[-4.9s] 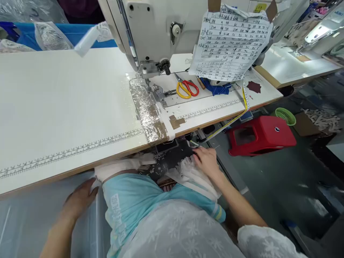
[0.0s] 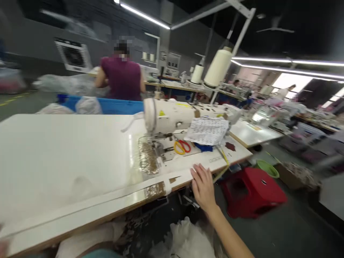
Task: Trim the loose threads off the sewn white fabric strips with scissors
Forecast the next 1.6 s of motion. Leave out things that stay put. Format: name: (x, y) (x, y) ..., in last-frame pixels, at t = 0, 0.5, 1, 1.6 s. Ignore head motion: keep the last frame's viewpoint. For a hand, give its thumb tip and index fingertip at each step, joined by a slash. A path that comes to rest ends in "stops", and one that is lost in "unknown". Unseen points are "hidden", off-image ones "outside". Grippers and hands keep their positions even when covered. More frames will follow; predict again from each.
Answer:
long white fabric strip: (102, 199) (140, 187) (146, 204) outside
right hand: (195, 181)/(191, 171) (198, 175)/(195, 166) (195, 183)/(194, 176) (168, 234)/(164, 235)

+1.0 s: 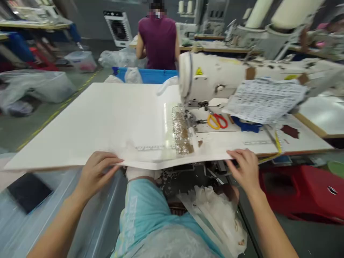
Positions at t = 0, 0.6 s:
long white fabric strip: (175, 162) (186, 205)
right hand: (226, 159)/(226, 152) (191, 191)/(188, 190)

